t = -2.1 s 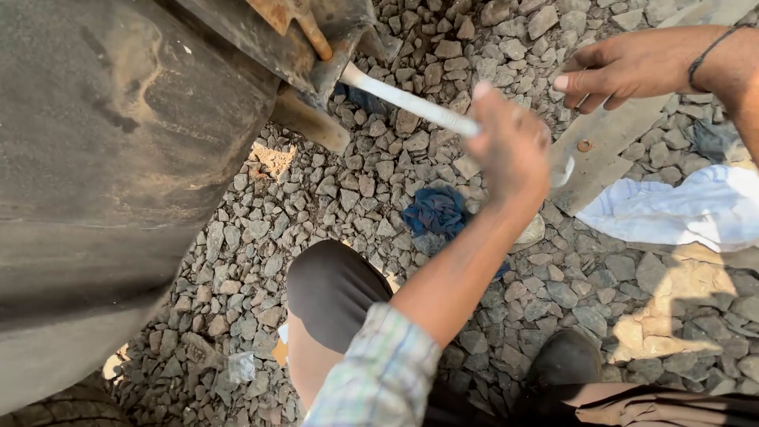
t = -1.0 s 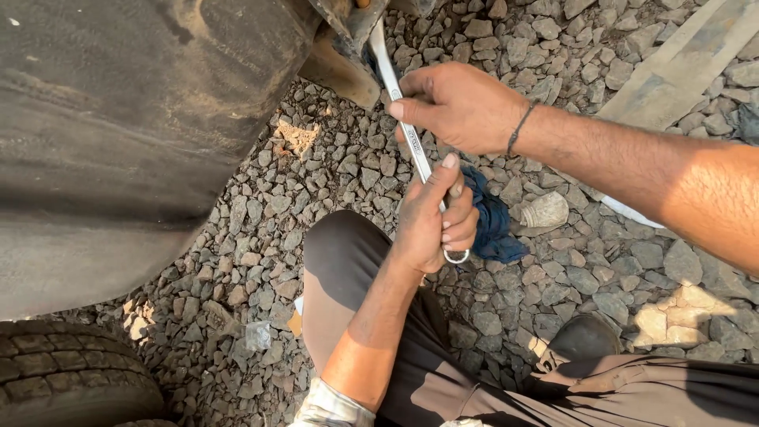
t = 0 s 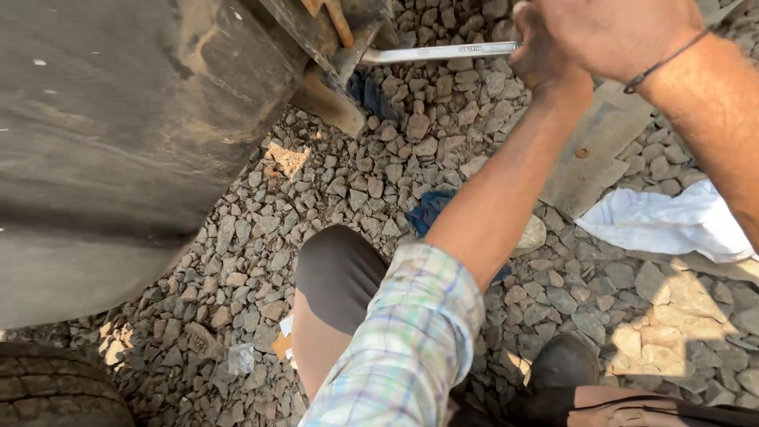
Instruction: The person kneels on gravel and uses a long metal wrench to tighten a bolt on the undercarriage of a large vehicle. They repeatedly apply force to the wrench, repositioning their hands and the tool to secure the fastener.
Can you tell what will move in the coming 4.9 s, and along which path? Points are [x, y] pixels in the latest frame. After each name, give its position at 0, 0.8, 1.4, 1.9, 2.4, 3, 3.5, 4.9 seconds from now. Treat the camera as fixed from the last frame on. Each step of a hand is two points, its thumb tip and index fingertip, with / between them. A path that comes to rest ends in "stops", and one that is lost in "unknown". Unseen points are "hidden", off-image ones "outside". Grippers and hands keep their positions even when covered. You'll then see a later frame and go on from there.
long silver ring wrench: [474, 50] [487, 83] [445, 163] [437, 162] [468, 126] [519, 101] [528, 75] [443, 156]
left hand: [578, 7]/[565, 2] [491, 151]/[493, 135] [354, 91]/[376, 71] [373, 90]/[399, 67] [372, 98]/[382, 76] [364, 113]/[369, 80] [363, 116]/[383, 84] [343, 119]/[358, 84]
right hand: [508, 25]/[529, 19] [475, 95]/[483, 88] [422, 141]/[422, 147] [423, 145]/[420, 148] [467, 129]/[469, 145] [510, 99]/[532, 77] [555, 88]/[565, 76] [585, 268]/[552, 239]

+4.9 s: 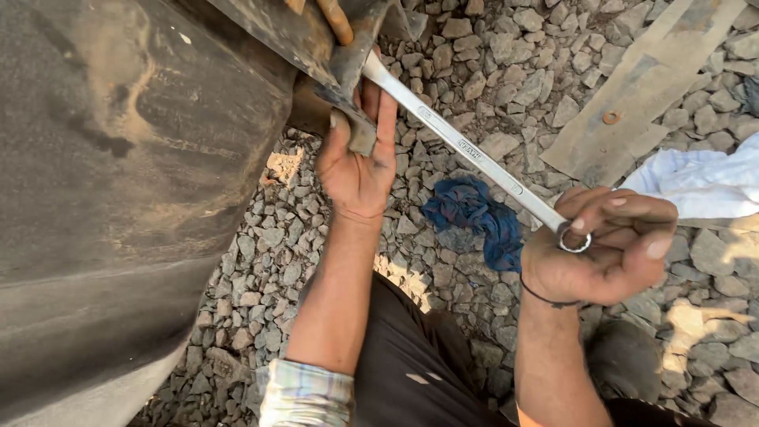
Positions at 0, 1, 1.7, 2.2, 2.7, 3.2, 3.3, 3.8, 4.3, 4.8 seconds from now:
long silver ring wrench: [466, 148] [540, 12] [538, 90] outside [490, 146] [542, 1] [539, 15] [505, 107] outside [513, 110]
left hand: [336, 119]/[346, 73] [356, 124]/[359, 52] [362, 127]/[350, 51] [363, 121]/[356, 69] [369, 121]/[359, 118] [366, 117]/[356, 45] [367, 113]/[360, 51] [370, 110]/[356, 93] [363, 118]/[353, 55] [369, 109]/[359, 73]
right hand: [674, 269]/[618, 233] outside outside/[690, 113] outside [626, 213]/[572, 236] outside outside [659, 155]/[621, 173] outside [685, 123]/[643, 166]

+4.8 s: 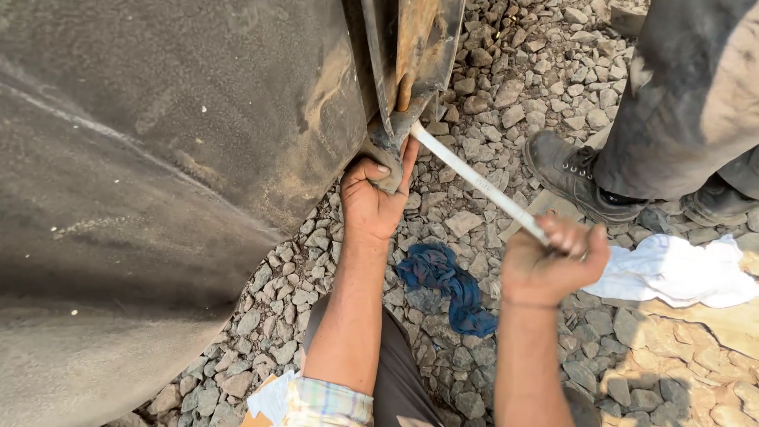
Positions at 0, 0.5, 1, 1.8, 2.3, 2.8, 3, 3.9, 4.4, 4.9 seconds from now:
long silver ring wrench: [491, 191] [514, 157] [517, 111] [517, 163] [514, 175] [497, 202] [518, 109] [524, 158] [519, 149] [494, 205]
left hand: [382, 169]/[379, 142] [386, 175]/[378, 144] [388, 166]/[390, 121] [387, 172]/[383, 124] [391, 171]/[387, 147] [392, 178]/[383, 135] [392, 171]/[388, 128] [392, 174]/[383, 148] [390, 174]/[383, 150] [387, 179]/[380, 124]
right hand: [608, 216]/[583, 244] [615, 135]/[605, 165] [609, 75]/[612, 104] [622, 140]/[608, 164] [633, 180]/[618, 205] [659, 235]/[616, 246] [635, 68]/[615, 87] [682, 150]/[638, 159] [646, 131]/[627, 169] [660, 249]/[616, 266]

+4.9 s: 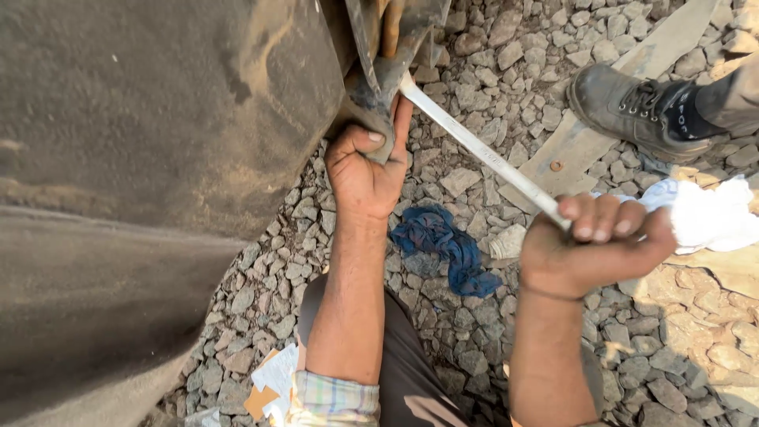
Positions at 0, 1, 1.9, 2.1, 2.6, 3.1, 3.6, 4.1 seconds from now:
long silver ring wrench: [496, 163] [459, 181] [510, 68] [512, 63] [459, 148] [443, 172] [458, 172] [514, 63]
left hand: [373, 141]/[360, 73] [373, 137]/[363, 69] [374, 132]/[370, 64] [377, 127]/[377, 84] [367, 122]/[357, 69] [364, 121]/[356, 60] [373, 138]/[364, 76] [385, 131]/[369, 96]
right hand: [684, 203]/[633, 224] [620, 301]/[571, 286] [630, 10]/[616, 53] [621, 21]/[617, 53] [581, 189]/[555, 208] [544, 249]/[521, 250] [617, 249]/[569, 239] [518, 76]/[540, 60]

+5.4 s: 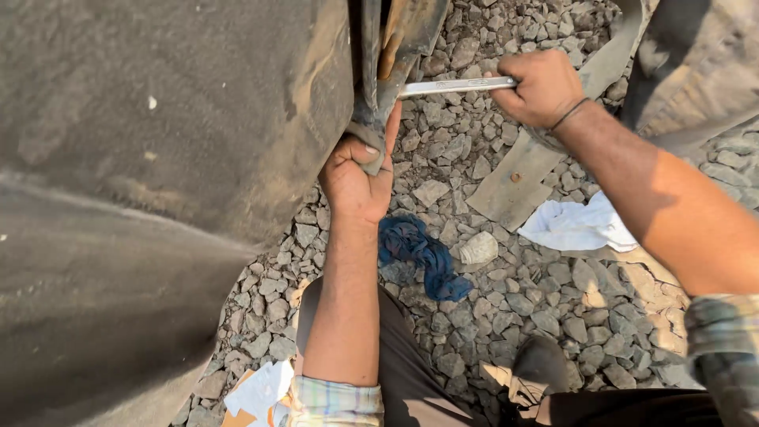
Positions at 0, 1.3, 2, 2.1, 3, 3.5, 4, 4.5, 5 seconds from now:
long silver ring wrench: [486, 84] [468, 168] [460, 165] [427, 198] [481, 101] [451, 182] [480, 112] [447, 181] [477, 101]
left hand: [369, 149]/[360, 135] [357, 159]/[340, 98] [358, 153]/[352, 102] [355, 155]/[354, 94] [362, 154]/[354, 96] [360, 156]/[350, 95] [367, 148]/[358, 105] [359, 150]/[355, 93] [359, 142]/[356, 103]
right hand: [491, 79]/[513, 82] [491, 171]/[488, 156] [488, 193]/[494, 185] [452, 255]/[447, 240] [511, 116]/[511, 109] [466, 221]/[458, 204] [504, 125]/[511, 126] [460, 221]/[453, 209] [516, 112]/[521, 111]

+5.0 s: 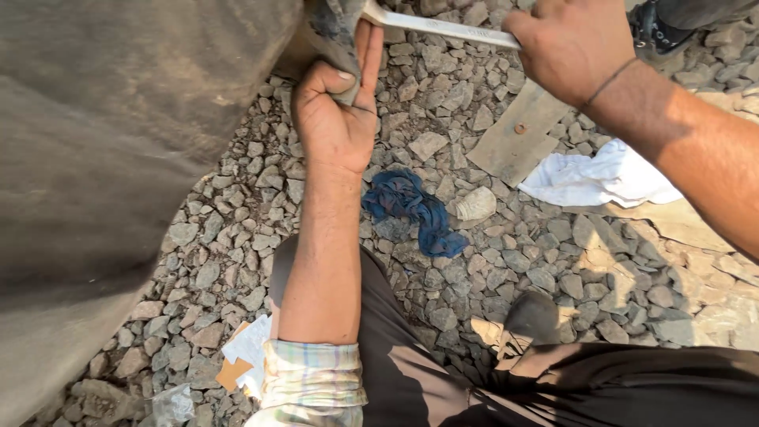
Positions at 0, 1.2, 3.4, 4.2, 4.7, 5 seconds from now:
long silver ring wrench: [480, 34] [481, 19] [480, 25] [446, 124] [464, 114] [474, 108]
left hand: [343, 77]/[340, 33] [345, 90]/[334, 23] [352, 95]/[338, 28] [345, 100]/[323, 33] [352, 91]/[342, 16] [355, 91]/[346, 29]
right hand: [524, 47]/[529, 46] [518, 27]/[515, 29] [524, 28]/[522, 25] [473, 166]/[477, 138] unknown

